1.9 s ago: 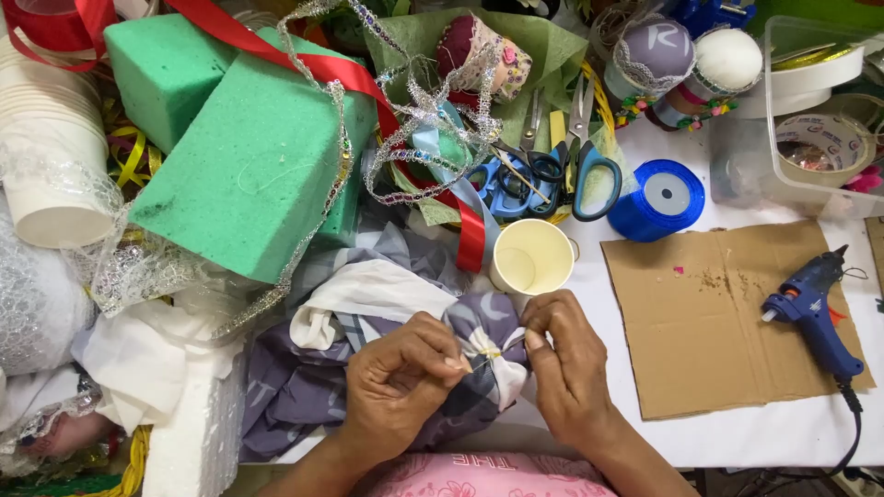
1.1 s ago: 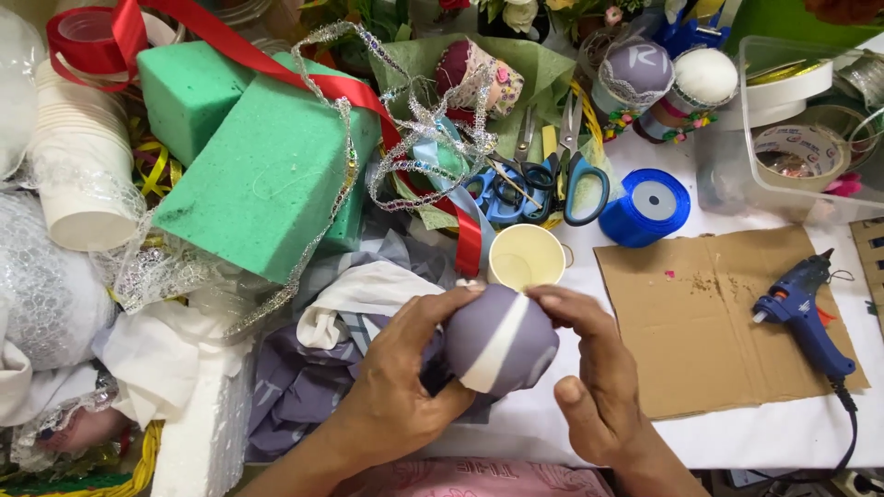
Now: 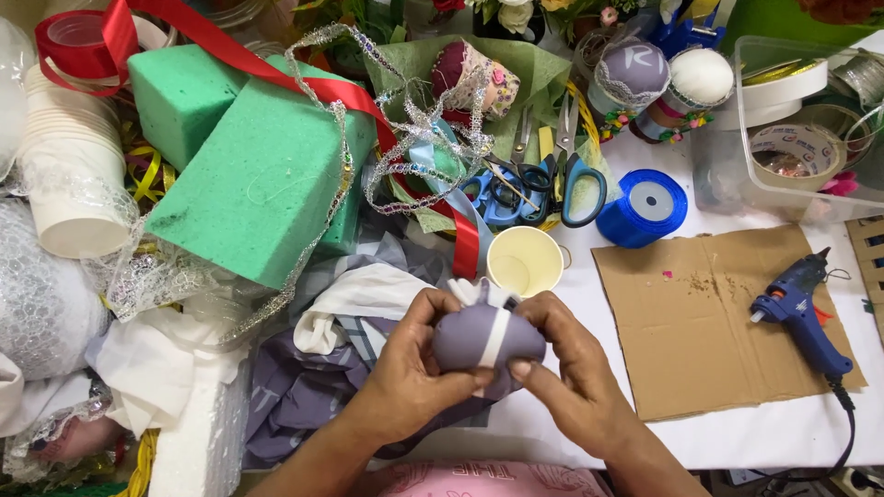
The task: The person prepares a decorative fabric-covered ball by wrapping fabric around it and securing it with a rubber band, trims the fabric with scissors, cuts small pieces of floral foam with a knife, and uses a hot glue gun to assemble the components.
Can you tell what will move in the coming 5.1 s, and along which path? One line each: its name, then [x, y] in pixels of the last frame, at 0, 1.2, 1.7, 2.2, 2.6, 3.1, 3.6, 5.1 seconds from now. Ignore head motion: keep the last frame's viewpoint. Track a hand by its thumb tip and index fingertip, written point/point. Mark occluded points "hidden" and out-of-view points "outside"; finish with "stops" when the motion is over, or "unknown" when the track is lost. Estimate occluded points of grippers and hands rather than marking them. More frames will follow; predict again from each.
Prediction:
purple fabric-covered ball: [489, 342] [479, 348] [479, 333] [488, 347] [477, 344] [552, 254] [520, 253] [671, 311]
purple, grey and white patterned cloth: [334, 353] [334, 353] [334, 353] [334, 353] [334, 353] [358, 339] [362, 334] [434, 362]
left hand: [488, 376]/[460, 319] [487, 339]/[450, 336] [456, 307]/[468, 306] [438, 309]/[446, 312] [476, 381]/[469, 340] [516, 365]/[495, 315] [497, 313]/[482, 263] [386, 431]/[396, 364]
right hand: [518, 361]/[516, 335] [509, 354]/[513, 339] [540, 330]/[524, 296] [533, 339]/[508, 325] [549, 368]/[534, 304] [540, 276]/[549, 202] [511, 274]/[506, 216] [679, 340]/[687, 274]

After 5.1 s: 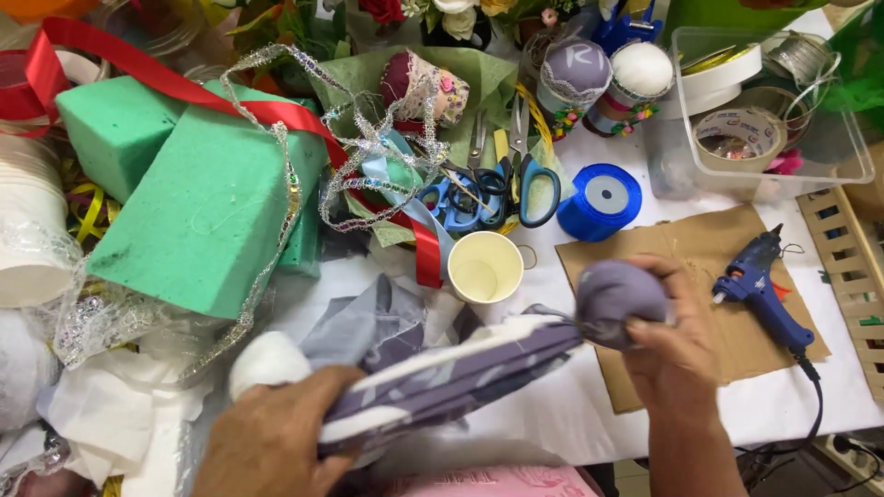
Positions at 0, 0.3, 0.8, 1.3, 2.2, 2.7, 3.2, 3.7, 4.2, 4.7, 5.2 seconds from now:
purple fabric-covered ball: [622, 302] [610, 332] [645, 376] [615, 347] [565, 291] [565, 291] [565, 291] [565, 291] [565, 291] [576, 298] [606, 282]
purple, grey and white patterned cloth: [407, 373] [398, 365] [409, 392] [358, 390] [344, 380] [346, 383] [341, 385] [358, 390] [368, 384] [384, 384] [396, 396]
large scissors with blue and black handles: [522, 166] [522, 166] [522, 166] [522, 166] [515, 129] [514, 159] [686, 199] [686, 342] [653, 407] [656, 443] [655, 455]
left hand: [357, 450]/[362, 381] [427, 392]/[417, 336] [376, 442]/[357, 423] [514, 452]/[498, 407] [498, 399]/[498, 342] [497, 396]/[497, 344] [504, 372]/[496, 333] [530, 419]/[540, 363] [549, 397]/[525, 318] [550, 363]/[568, 342] [571, 376]/[593, 348]
right hand: [632, 330]/[637, 264] [632, 371]/[613, 283] [683, 414]/[657, 331] [647, 387]/[622, 300] [492, 200]/[512, 144] [515, 184]/[511, 115] [708, 225]/[708, 177] [682, 430]/[640, 371] [671, 448]/[630, 433] [682, 482]/[640, 475] [691, 496]/[632, 485]

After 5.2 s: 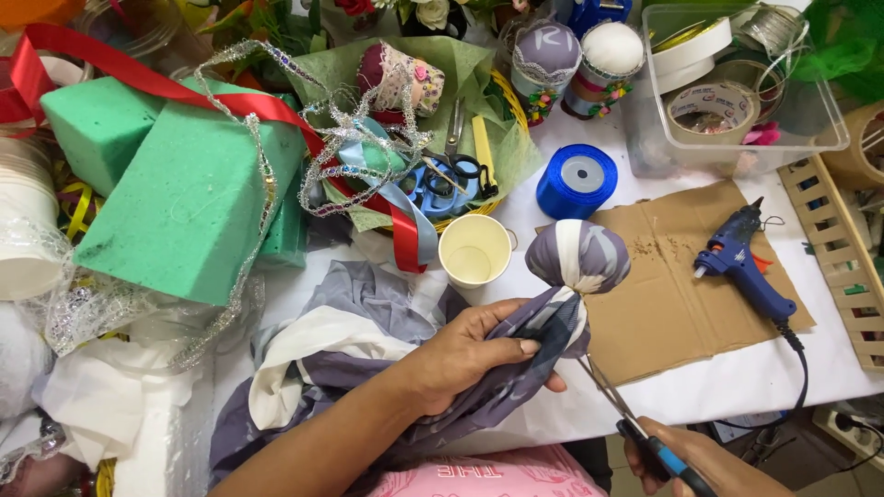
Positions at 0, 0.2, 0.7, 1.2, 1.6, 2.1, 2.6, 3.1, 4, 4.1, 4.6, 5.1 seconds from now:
purple fabric-covered ball: [577, 257] [586, 264] [580, 281] [575, 300] [575, 298] [572, 305] [537, 320] [530, 311] [536, 327] [532, 323] [532, 317] [528, 304]
large scissors with blue and black handles: [637, 428] [624, 438] [600, 422] [594, 421] [596, 420] [584, 411] [581, 404] [576, 394] [552, 377] [548, 371] [547, 365] [561, 375]
left hand: [540, 347]/[564, 321] [546, 359]/[572, 328] [544, 375]/[561, 335] [546, 398]/[554, 337] [533, 356]/[556, 345] [527, 377]/[530, 286] [516, 345]/[533, 339] [529, 360]/[510, 312] [532, 359]/[521, 331] [527, 355]/[516, 327] [537, 353]/[526, 327] [529, 353]/[522, 305]
right hand: [667, 463]/[616, 459] [621, 423]/[619, 470] [613, 495]/[577, 412] [606, 464]/[553, 410] [612, 462]/[560, 432] [620, 457]/[587, 397] [625, 455]/[589, 399] [611, 450]/[573, 394] [563, 417]/[543, 415] [557, 413]/[545, 419] [556, 410]/[529, 412] [547, 408]/[559, 429]

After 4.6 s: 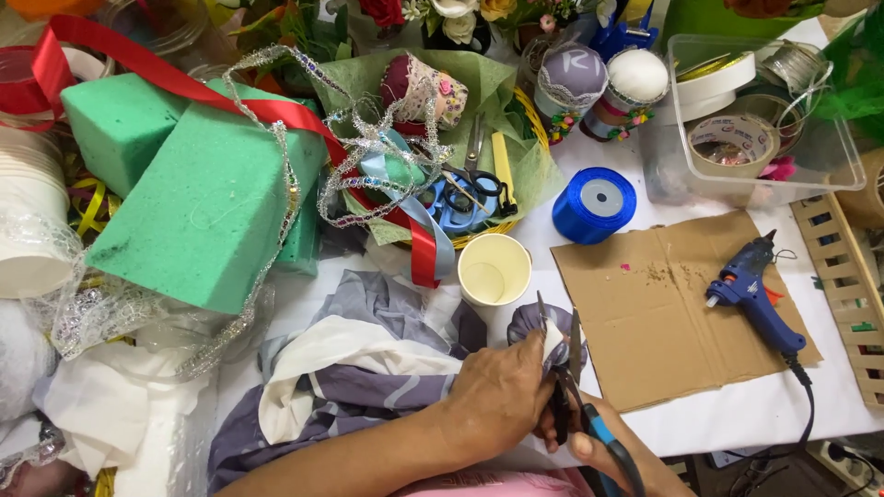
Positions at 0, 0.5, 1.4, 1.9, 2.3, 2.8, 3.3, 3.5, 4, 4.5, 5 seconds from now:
purple fabric-covered ball: [546, 335] [543, 322] [532, 318] [535, 313] stops
purple, grey and white patterned cloth: [366, 377] [364, 373] [358, 371] [358, 368] [356, 367] stops
large scissors with blue and black handles: [570, 389] [580, 398] [566, 370] [567, 363] [571, 373] [576, 373] [569, 366] [569, 361] [573, 361] [590, 372] [643, 278]
left hand: [552, 373]/[541, 346] [544, 373]/[538, 323] [547, 360]/[535, 334] [545, 355]/[535, 333] [529, 350]/[527, 338] [524, 344]/[529, 339] [531, 353]/[528, 338] [528, 346]/[531, 341] [525, 344]/[535, 332] [514, 335]/[537, 310] [520, 360]/[558, 301]
right hand: [576, 435]/[542, 433] [563, 431]/[571, 451] [568, 404]/[553, 419] [575, 400]/[552, 413] [569, 404]/[572, 414] [566, 406]/[592, 426] [557, 396]/[586, 411] [578, 392]/[553, 407] [577, 383]/[578, 405] [604, 400]/[578, 421] [614, 302]/[628, 292]

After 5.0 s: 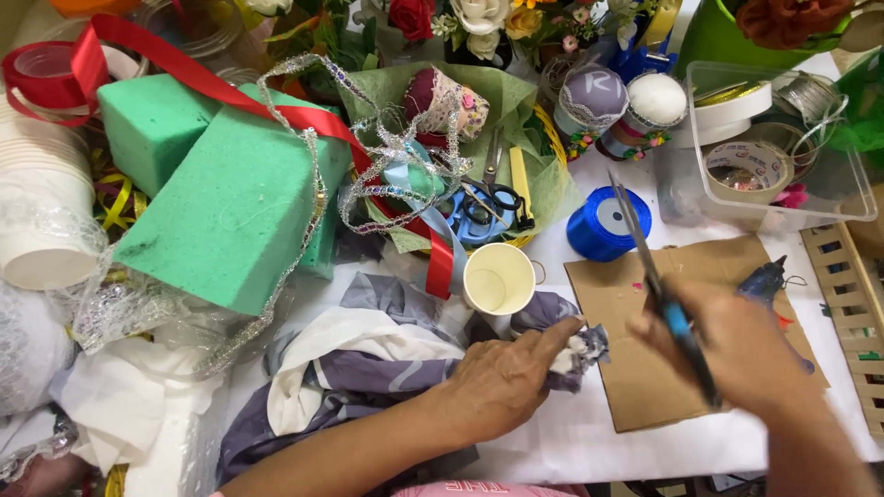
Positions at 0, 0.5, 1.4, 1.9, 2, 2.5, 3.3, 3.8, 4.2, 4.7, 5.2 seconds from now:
purple fabric-covered ball: [550, 323] [515, 354] [515, 354] [515, 354] [515, 354] [515, 354] [515, 354] [515, 354] [528, 347] stops
purple, grey and white patterned cloth: [366, 373] [345, 386] [344, 377] [336, 386] [333, 388] [345, 371] stops
large scissors with blue and black handles: [663, 301] [549, 171] [557, 167] stops
small green floral foam piece: [421, 174] [421, 174] [421, 174] [418, 183] [422, 179] [426, 174] [463, 55] [568, 251] [626, 321] [634, 322] [637, 326]
left hand: [535, 376]/[574, 319] [439, 381]/[482, 317] [382, 366]/[386, 347] [401, 331]/[394, 305] [416, 317]/[411, 288] [446, 269]/[424, 209] [425, 250]/[401, 206] [463, 362]/[434, 294] [538, 413]/[553, 373] [530, 402]/[540, 365] [522, 393]/[528, 357]
right hand: [631, 323]/[643, 312] [513, 176]/[579, 155] [418, 155]/[410, 158] [407, 180]/[388, 152] [418, 174]/[391, 154] [415, 171]/[411, 149] [493, 81]/[475, 6] [639, 288]/[596, 163] [653, 338]/[650, 291] [647, 293]/[659, 252] [526, 225]/[529, 190]

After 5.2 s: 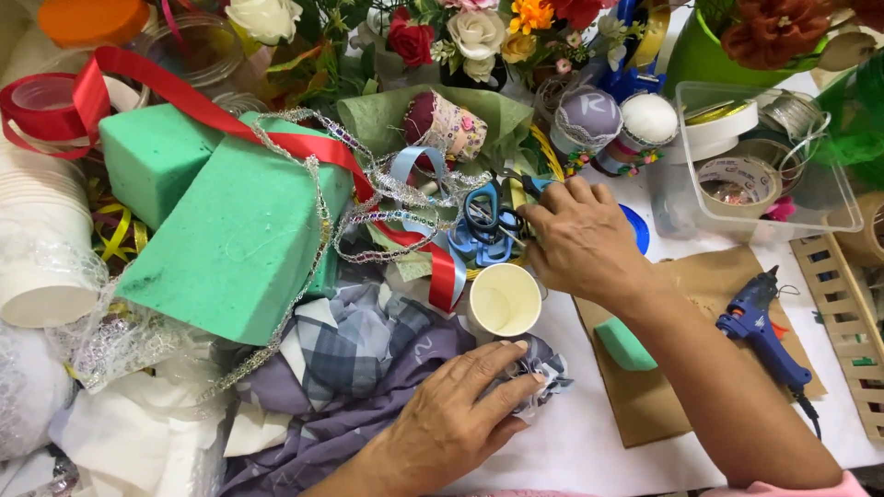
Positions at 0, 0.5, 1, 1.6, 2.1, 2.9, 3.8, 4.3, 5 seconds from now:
small green floral foam piece: [626, 342] [626, 342] [626, 342] [626, 342] [626, 342] [626, 342] [645, 339] stops
yellow utility knife: [523, 210] [516, 206] [570, 217] [593, 426] [591, 416] [702, 399] [718, 407] [701, 403] [702, 400]
left hand: [531, 414]/[535, 378] [532, 412]/[535, 381] [530, 412]/[536, 380] [563, 398]/[566, 402] [573, 387]/[559, 396] [650, 462]/[656, 400] [633, 375]/[622, 326] [642, 352]/[619, 330] [648, 353]/[622, 306]
right hand: [525, 244]/[526, 209] [520, 243]/[527, 211] [615, 220]/[603, 207] [615, 442]/[566, 426] [598, 452]/[559, 415] [699, 435]/[677, 429] [719, 445]/[723, 436] [709, 441]/[709, 423] [703, 436]/[710, 422]

